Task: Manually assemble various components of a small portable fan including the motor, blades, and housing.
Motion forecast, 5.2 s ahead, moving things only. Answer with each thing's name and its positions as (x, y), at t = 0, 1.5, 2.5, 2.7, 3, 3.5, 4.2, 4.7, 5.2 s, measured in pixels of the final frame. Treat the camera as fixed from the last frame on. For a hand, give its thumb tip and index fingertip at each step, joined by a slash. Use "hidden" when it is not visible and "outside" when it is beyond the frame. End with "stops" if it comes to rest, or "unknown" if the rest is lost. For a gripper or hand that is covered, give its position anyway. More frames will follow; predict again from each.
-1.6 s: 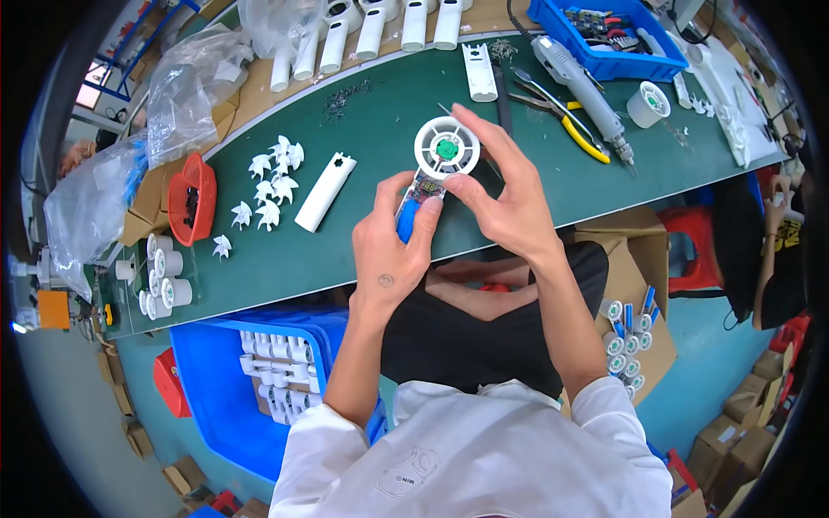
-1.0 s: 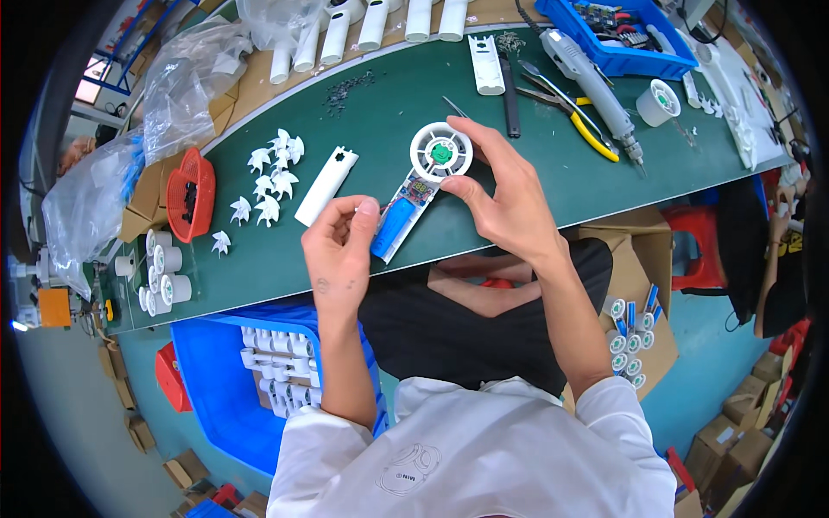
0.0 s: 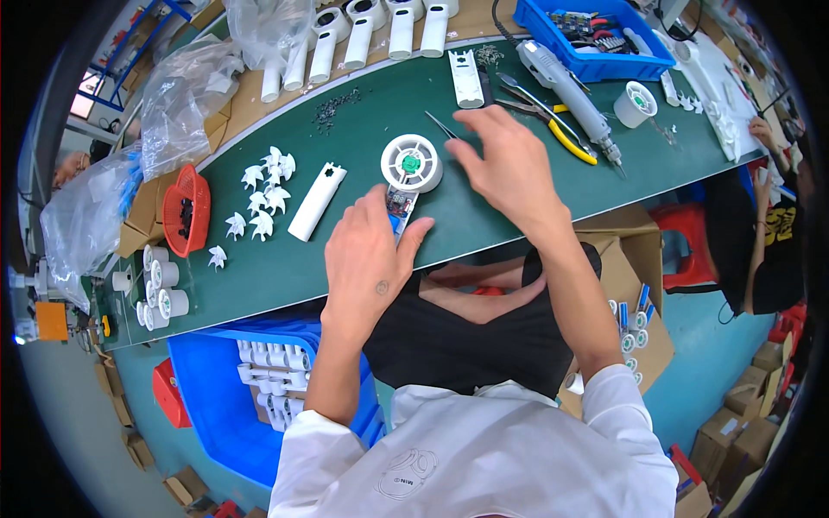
white fan housing with motor: (407, 181) (379, 182) (396, 180) (397, 180) (394, 184) (382, 183) (392, 183) (403, 175) (399, 176)
blue battery: (394, 224) (395, 243) (406, 242) (408, 243) (403, 244) (398, 244) (386, 230) (395, 222) (398, 227)
small circuit board: (400, 202) (383, 199) (397, 199) (398, 199) (392, 202) (386, 199) (393, 203) (401, 195) (399, 196)
metal tweezers: (446, 128) (413, 216) (417, 211) (413, 207) (417, 195) (429, 207) (414, 199) (418, 202) (474, 143)
left hand: (418, 218)/(387, 198) (369, 201)/(397, 200) (393, 211)/(407, 193) (397, 211)/(403, 188) (391, 213)/(402, 192) (378, 210)/(401, 201) (407, 209)/(412, 201) (415, 203)/(415, 209) (429, 208)/(412, 202)
right hand: (463, 144)/(465, 117) (424, 225)/(417, 227) (420, 221)/(423, 229) (416, 214)/(417, 220) (424, 198)/(417, 211) (433, 218)/(435, 209) (423, 204)/(426, 198) (430, 207)/(428, 204) (482, 155)/(486, 146)

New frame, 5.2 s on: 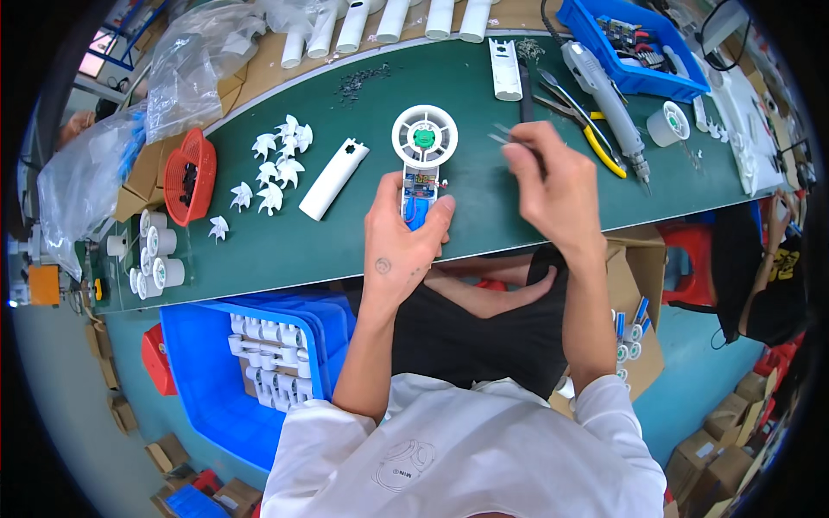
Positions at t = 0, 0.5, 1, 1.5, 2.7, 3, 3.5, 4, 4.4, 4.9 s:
white fan housing with motor: (422, 161) (414, 166) (427, 166) (427, 166) (432, 190) (437, 170) (460, 165) (461, 156) stops
blue battery: (416, 214) (410, 216) (420, 218) (417, 218) (401, 227) (401, 201) (417, 200) (421, 193) stops
small circuit board: (420, 181) (414, 185) (424, 186) (423, 186) (420, 205) (422, 182) (440, 179) (441, 170) stops
metal tweezers: (508, 137) (495, 149) stops
metal pry spatula: (574, 105) (574, 105) (574, 105) (574, 105) (574, 105) (574, 105) (552, 92) (514, 188) (498, 256) (501, 257)
left hand: (451, 198)/(431, 189) (443, 199)/(414, 181) (446, 204)/(415, 179) (447, 202)/(419, 181) (426, 226)/(414, 182) (427, 204)/(419, 164) (441, 205)/(436, 160) (441, 195)/(436, 153) stops
right hand: (513, 149)/(518, 141) (497, 143)/(492, 111) (449, 195)/(452, 185) (474, 164)/(475, 158) (592, 116)/(611, 93) (601, 110)/(615, 92) (568, 106)/(566, 91) (518, 202)/(505, 178) (477, 217)/(467, 217) (475, 213)/(467, 220)

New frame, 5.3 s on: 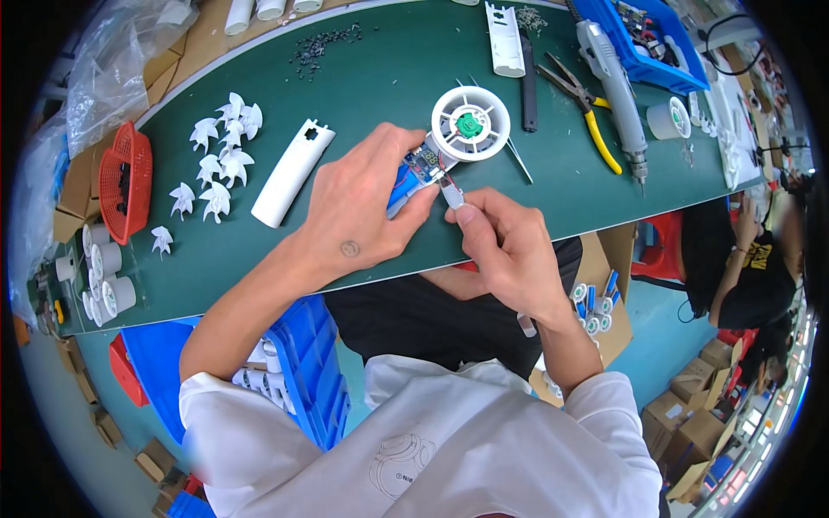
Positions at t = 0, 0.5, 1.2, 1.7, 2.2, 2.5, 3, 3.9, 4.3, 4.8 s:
white fan housing with motor: (453, 142) (455, 144) (450, 145) (453, 144) (433, 176) (430, 181) stops
gray electric screwdriver: (614, 89) (614, 89) (614, 76) (618, 38) (561, 53) (539, 49) (551, 41) (388, 72) stops
metal pry spatula: (490, 256) (490, 256) (538, 105) (538, 105) hidden hidden hidden hidden hidden hidden
left hand: (428, 191)/(423, 144) (429, 192)/(427, 145) (424, 190)/(418, 142) (423, 189)/(420, 140) (429, 194)/(422, 158) (430, 192)/(423, 159) (445, 181)/(425, 163) (438, 180)/(420, 153) (437, 182)/(418, 159) (437, 181)/(420, 164)
right hand: (464, 211)/(455, 219) (465, 212)/(455, 221) (614, 85)/(632, 77) (705, 35)/outside (699, 67)/(382, 48) (690, 66)/(380, 69) (451, 123)/(519, 36) (451, 50)/outside (447, 60)/outside outside/(385, 1)

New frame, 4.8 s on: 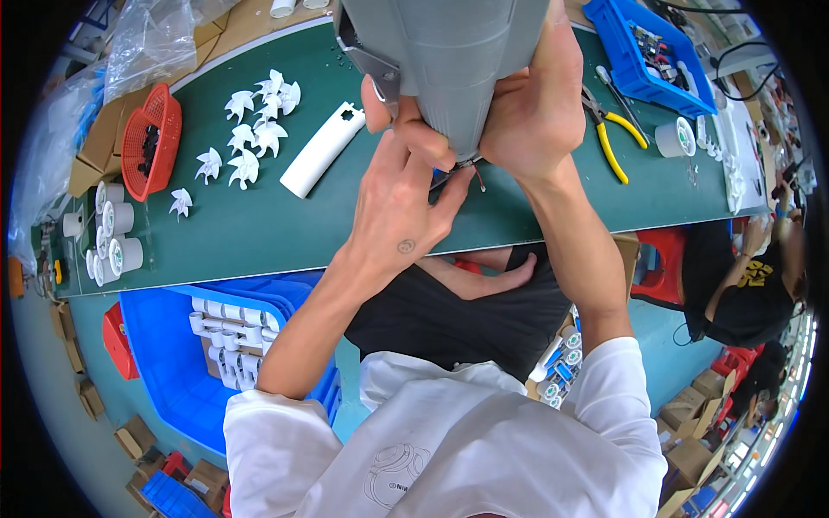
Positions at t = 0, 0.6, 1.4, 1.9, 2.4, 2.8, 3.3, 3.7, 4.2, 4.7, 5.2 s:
white fan housing with motor: (452, 175) hidden hidden (483, 145) (480, 144) (486, 152) (489, 153) (495, 153) (484, 148) (468, 129) (424, 130)
blue battery: (438, 175) hidden hidden (440, 170) (433, 166) (436, 172) (440, 175) (444, 174) (441, 173) (427, 170) (444, 195)
small circuit board: hidden hidden hidden (459, 153) (455, 154) (460, 159) (463, 161) (464, 158) (463, 154) (449, 146) (432, 153)
gray electric screwdriver: (448, 58) (458, 65) (484, 54) (629, 54) (636, 64) (632, 60) (632, 57) (574, 42) (539, 20) (674, 117) (637, 265)
left hand: (459, 174)/(447, 155) (458, 178)/(445, 168) (463, 180)/(449, 171) (462, 177)/(452, 143) (462, 175)/(443, 141) (462, 180)/(449, 145) (467, 181)/(452, 152) (469, 175)/(454, 146) (466, 176)/(446, 145) (454, 175)/(434, 136) (473, 183)/(447, 148)
right hand: (515, 10)/(438, 4) (480, 88)/(460, 26) (487, 98)/(469, 43) (704, 40)/(511, 33) (710, 54)/(559, 22) (707, 51)/(537, 26) (706, 53)/(537, 27) (488, 96)/(577, 13) outside (771, 204)/outside (657, 345)/(630, 236)

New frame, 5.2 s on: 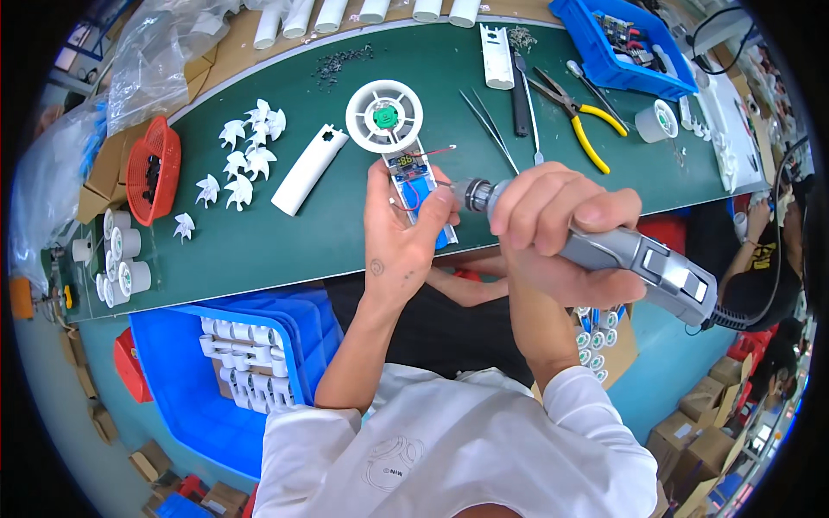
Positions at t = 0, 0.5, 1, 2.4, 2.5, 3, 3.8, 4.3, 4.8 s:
white fan housing with motor: (398, 144) (396, 145) (372, 143) (353, 153) (362, 148) (386, 147) (414, 138) (417, 145) (413, 149)
small circuit board: (407, 164) (405, 163) (385, 162) (370, 166) (379, 163) (401, 168) (423, 164) (525, 149) (450, 143)
gray electric screwdriver: (596, 243) (566, 235) (515, 249) (508, 235) (548, 216) (687, 69) (629, 25) stops
left hand: (448, 189)/(421, 159) (446, 189)/(419, 157) (400, 182)/(396, 145) (379, 182)/(388, 146) (389, 181)/(395, 145) (411, 179)/(418, 147) (453, 192)/(439, 151) (454, 202)/(443, 156) (445, 203)/(439, 154)
right hand: (642, 329)/(592, 217) (601, 320)/(544, 212) (538, 324)/(531, 233) (540, 275)/(513, 212) (597, 247)/(558, 191) (702, 45)/(678, 50) (492, 178)/(484, 162) (529, 171)/(531, 148) (479, 174)/(484, 143)

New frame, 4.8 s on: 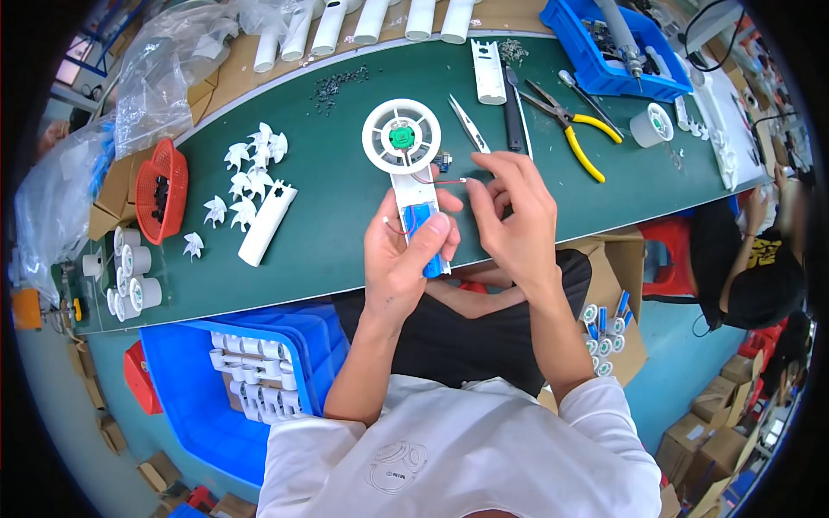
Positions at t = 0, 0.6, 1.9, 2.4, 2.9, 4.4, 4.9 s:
white fan housing with motor: (408, 168) (435, 184) (424, 202) (390, 193) (378, 201) (458, 198) (468, 187)
blue battery: (421, 231) (387, 225) (385, 225) (338, 235) (333, 238) (299, 226) (299, 224)
left hand: (440, 220)/(434, 172) (418, 218)/(400, 196) (386, 231)/(384, 201) (366, 222)/(348, 197) (357, 233)/(338, 213) (261, 227)/(297, 188) (260, 229)/(299, 181)
right hand: (475, 189)/(478, 159) (465, 196)/(482, 132) (413, 230)/(460, 152) (393, 238)/(422, 157) (383, 246)/(405, 161) (495, 205)/(499, 150) (519, 192)/(509, 145)

